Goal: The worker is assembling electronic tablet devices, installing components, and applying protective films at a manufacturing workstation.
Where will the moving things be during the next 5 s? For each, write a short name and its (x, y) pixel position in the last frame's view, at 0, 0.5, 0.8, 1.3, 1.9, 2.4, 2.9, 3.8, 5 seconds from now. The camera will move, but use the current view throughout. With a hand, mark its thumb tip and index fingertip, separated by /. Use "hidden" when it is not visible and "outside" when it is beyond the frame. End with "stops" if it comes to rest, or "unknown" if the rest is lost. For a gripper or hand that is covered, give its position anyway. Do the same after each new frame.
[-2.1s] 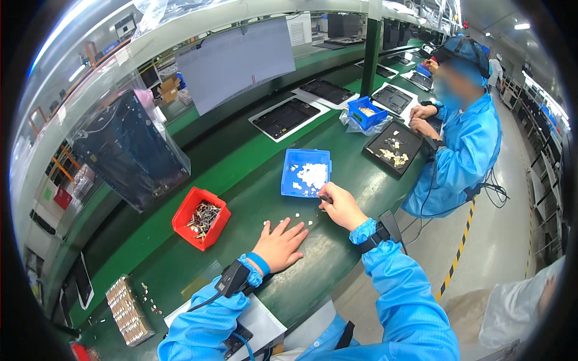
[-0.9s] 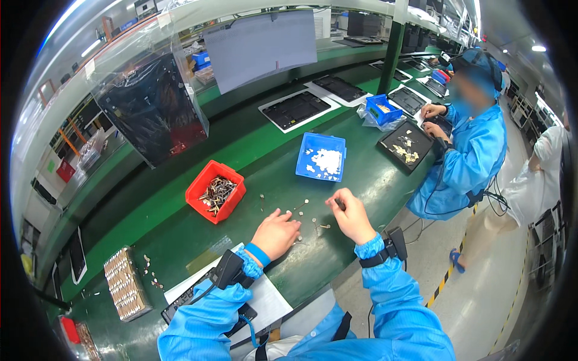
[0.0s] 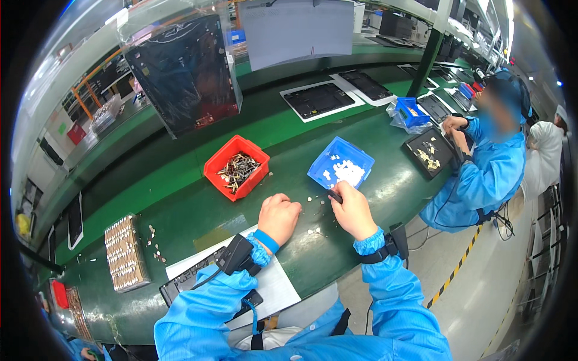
black tweezers: (335, 196) (342, 202) (290, 268) (263, 303) (261, 305) (256, 301) (237, 169) (252, 145) (236, 166)
black tablet back cover: (206, 287) (206, 287) (206, 287) (206, 287) (209, 294) (206, 293) (203, 292) (161, 300) (161, 300)
left hand: (296, 214)/(297, 211) (275, 201)/(285, 190) (91, 284)/(78, 255) (218, 327)/(214, 318) (236, 322)/(235, 315) (247, 324)/(248, 312) (248, 324)/(251, 313) (210, 310)/(207, 301) (215, 181)/(218, 180)
right hand: (334, 197)/(337, 191) (336, 201)/(338, 197) (276, 272)/(276, 272) (258, 305)/(258, 302) (258, 308)/(258, 303) (258, 305)/(261, 297) (245, 173)/(243, 166) (252, 156)/(248, 151) (225, 180)/(222, 178)

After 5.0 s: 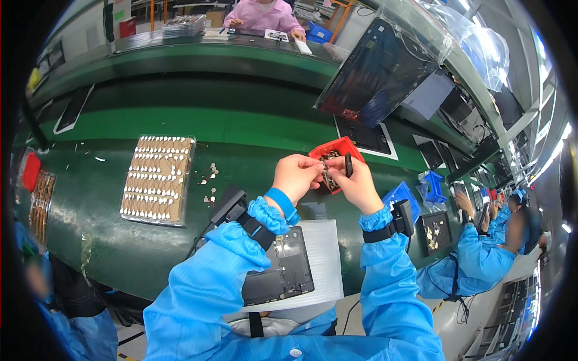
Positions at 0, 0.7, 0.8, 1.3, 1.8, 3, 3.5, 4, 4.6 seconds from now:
black tweezers: (349, 165) (329, 216) (319, 221) (311, 219) (346, 216) (334, 222) (334, 221) (335, 221) (342, 221)
black tablet back cover: (271, 269) (271, 269) (271, 269) (250, 265) (254, 270) (261, 278) stops
small flex cable: (324, 168) (300, 220) (287, 232) (283, 232) hidden hidden hidden hidden hidden
left hand: (322, 166)/(321, 165) (293, 227)/(292, 216) (269, 237)/(270, 227) (255, 240)/(263, 232) (256, 248)/(260, 244) (287, 247)/(296, 227) unknown
right hand: (331, 170)/(327, 166) (311, 220)/(311, 217) (308, 229)/(310, 227) (305, 229)/(312, 228) (338, 211)/(334, 215) (317, 221)/(321, 219) (319, 221)/(324, 218) (318, 220)/(323, 217) (327, 222)/(332, 220)

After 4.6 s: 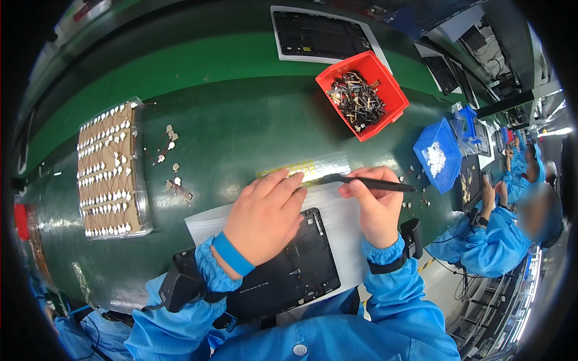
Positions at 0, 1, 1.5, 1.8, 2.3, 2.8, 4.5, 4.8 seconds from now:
black tweezers: (372, 183) (313, 226) (314, 228) (313, 231) (353, 232) (331, 227) (380, 227) (379, 236)
black tablet back cover: (266, 269) (254, 272) (255, 271) (253, 272) (261, 270) (268, 270) (149, 45) (124, 61)
white foam sheet: (284, 251) (284, 251) (284, 251) (284, 251) (284, 251) (284, 251) (132, 69) (129, 69)
left hand: (294, 219)/(305, 192) (245, 236)/(251, 229) (252, 245)/(261, 234) (249, 241)/(253, 228) (248, 234)/(243, 227) (252, 232)/(252, 215) (85, 73)/(86, 72) (105, 102)/(98, 95)
right hand: (350, 185)/(358, 180) (291, 230)/(301, 223) (289, 231)/(301, 223) (286, 234)/(296, 225) (327, 226)/(345, 221) (329, 238)/(335, 232) (374, 221)/(375, 223) (372, 232)/(375, 234)

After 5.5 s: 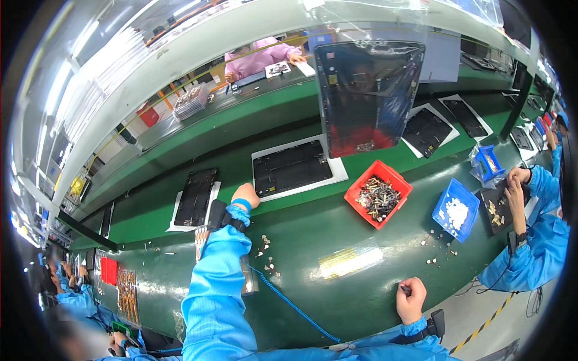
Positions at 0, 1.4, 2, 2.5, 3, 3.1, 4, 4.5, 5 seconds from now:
black tweezers: (406, 290) (449, 247) (418, 296) (369, 322) (369, 318) (393, 302) (369, 188) (384, 244) (379, 253)
black tablet back cover: (291, 169) (190, 291) (333, 305) (333, 310) stops
white foam sheet: (298, 170) (259, 313) (338, 315) (328, 312) stops
left hand: (254, 197)/(252, 194) (108, 229)/(115, 211) (369, 266)/(371, 253) (335, 303)/(331, 278) (213, 359)/(209, 353) outside (272, 322)/(273, 319) (272, 357)/(275, 356) (310, 342)/(312, 335)
right hand: (403, 289)/(404, 288) (450, 253)/(452, 249) (404, 299)/(404, 295) (367, 327)/(371, 320) (367, 326)/(372, 315) (383, 307)/(386, 301) (371, 195)/(373, 187) (374, 255)/(380, 252) (373, 262)/(382, 262)

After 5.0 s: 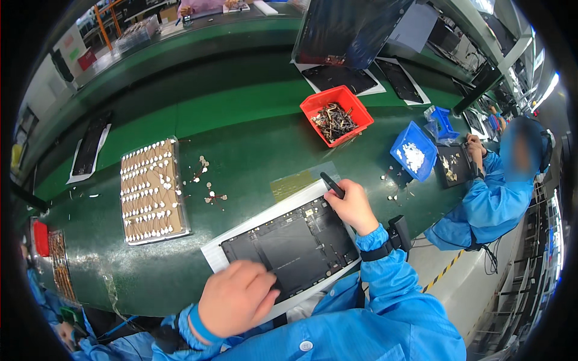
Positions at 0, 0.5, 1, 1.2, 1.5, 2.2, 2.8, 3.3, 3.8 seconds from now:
black tweezers: (332, 185) (372, 182) (343, 179) (343, 181) (343, 182) (351, 179) (329, 210) stops
left hand: (271, 293)/(273, 282) (305, 224)/(309, 200) (305, 228)/(310, 204) (306, 228)/(309, 204) unknown
right hand: (327, 195)/(335, 196) (353, 178)/(353, 187) (323, 182)/(329, 177) (323, 183)/(330, 180) (324, 184)/(331, 182) (332, 181)/(338, 177) (306, 217)/(315, 213) stops

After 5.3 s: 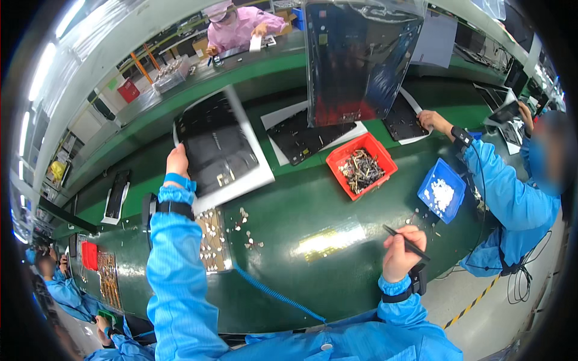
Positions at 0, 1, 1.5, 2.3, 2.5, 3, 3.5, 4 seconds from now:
black tweezers: (406, 243) (390, 248) (428, 237) (428, 224) (424, 231) (412, 255) (391, 287) (353, 294)
black tablet back cover: (215, 144) (188, 164) stops
white foam sheet: (224, 153) (190, 167) stops
black tablet back cover: (307, 134) (307, 134) (257, 118) (309, 288) (319, 282) (319, 275) (319, 275) (315, 280)
white foam sheet: (312, 134) (297, 137) (252, 126) (322, 298) (329, 291) (321, 284) (321, 284) (312, 286)
left hand: (183, 146)/(189, 149) (246, 157)/(246, 152) (198, 108)/(198, 110) (342, 250)/(340, 239) (352, 245)/(349, 234) (375, 264)/(378, 255) (359, 289)/(363, 283) (321, 277)/(318, 253)
right hand: (396, 235)/(406, 236) (372, 242)/(383, 241) (431, 239)/(432, 230) (425, 227)/(428, 228) (430, 227)/(432, 228) (407, 255)/(408, 252) (368, 285)/(368, 283) (355, 297)/(356, 292)

